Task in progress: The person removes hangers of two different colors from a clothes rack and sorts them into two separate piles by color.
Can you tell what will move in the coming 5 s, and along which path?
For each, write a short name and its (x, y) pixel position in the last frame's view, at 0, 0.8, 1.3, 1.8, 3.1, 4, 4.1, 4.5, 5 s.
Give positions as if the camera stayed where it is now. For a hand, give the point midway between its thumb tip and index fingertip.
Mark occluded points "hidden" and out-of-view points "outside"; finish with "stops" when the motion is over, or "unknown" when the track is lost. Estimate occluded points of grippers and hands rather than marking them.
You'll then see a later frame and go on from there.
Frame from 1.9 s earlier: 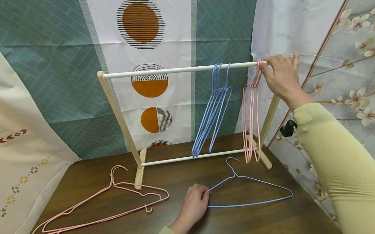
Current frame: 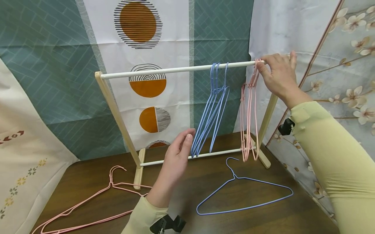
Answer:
blue wire hanger: (203, 118) (206, 116) (206, 115) (208, 110) (175, 120) (165, 136) (166, 138) (176, 145) (188, 155)
left hand: (192, 133) (201, 129) (199, 127) (198, 125) (158, 148) (141, 160) (142, 160) (151, 164) (163, 168)

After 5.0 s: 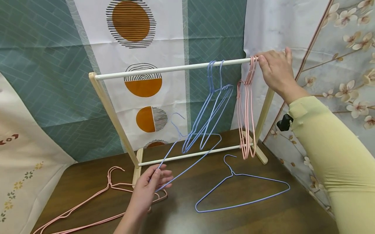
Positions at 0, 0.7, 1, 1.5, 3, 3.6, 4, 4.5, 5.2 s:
blue wire hanger: (185, 153) (208, 163) (220, 167) (233, 170) (241, 184) stops
left hand: (161, 168) (184, 172) (194, 173) (206, 178) (212, 188) (210, 189) (201, 174) (184, 151) (191, 129)

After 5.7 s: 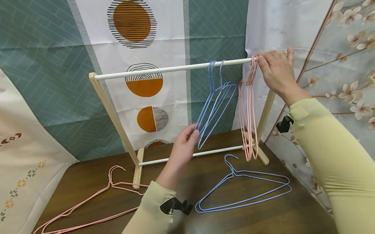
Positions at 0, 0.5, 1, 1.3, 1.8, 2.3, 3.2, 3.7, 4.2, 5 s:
blue wire hanger with notches: (209, 112) (210, 109) (203, 102) (199, 102) (188, 104) (177, 110) (163, 126) (169, 137) (181, 147) (200, 163)
left hand: (198, 128) (196, 125) (190, 121) (185, 122) (172, 126) (160, 132) (142, 148) (146, 156) (158, 161) (176, 170)

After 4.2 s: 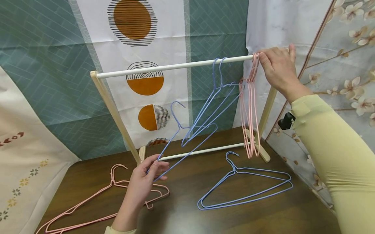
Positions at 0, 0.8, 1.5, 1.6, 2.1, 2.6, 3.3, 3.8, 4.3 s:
blue wire hanger with notches: (182, 145) (202, 160) (228, 170) (232, 172) (242, 178) (245, 179) (244, 184) (242, 188) (242, 188)
left hand: (159, 159) (178, 168) (200, 176) (204, 177) (217, 180) (219, 181) (215, 183) (210, 177) (188, 140)

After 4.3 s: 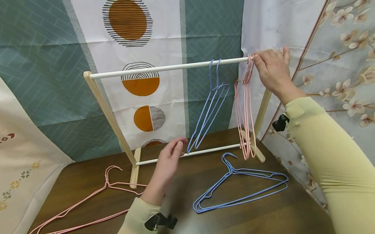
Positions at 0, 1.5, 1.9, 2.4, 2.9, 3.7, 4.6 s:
blue wire hanger with notches: (205, 114) (209, 114) (207, 109) (190, 108) (176, 116) (171, 124) (186, 151)
left hand: (184, 141) (200, 128) (194, 125) (177, 130) (162, 141) (152, 152) (166, 170)

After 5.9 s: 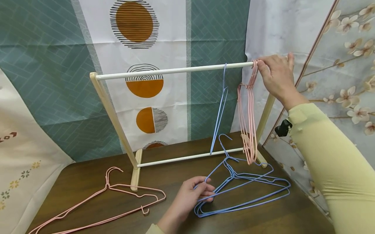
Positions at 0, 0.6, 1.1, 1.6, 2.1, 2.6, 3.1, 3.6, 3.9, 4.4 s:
blue wire hanger with notches: (234, 175) (241, 180) (241, 182) (242, 183) (246, 188) (244, 188) stops
left hand: (209, 184) (217, 188) (216, 189) (214, 189) (213, 189) (212, 192) (204, 169) (197, 143) (203, 134) (211, 129)

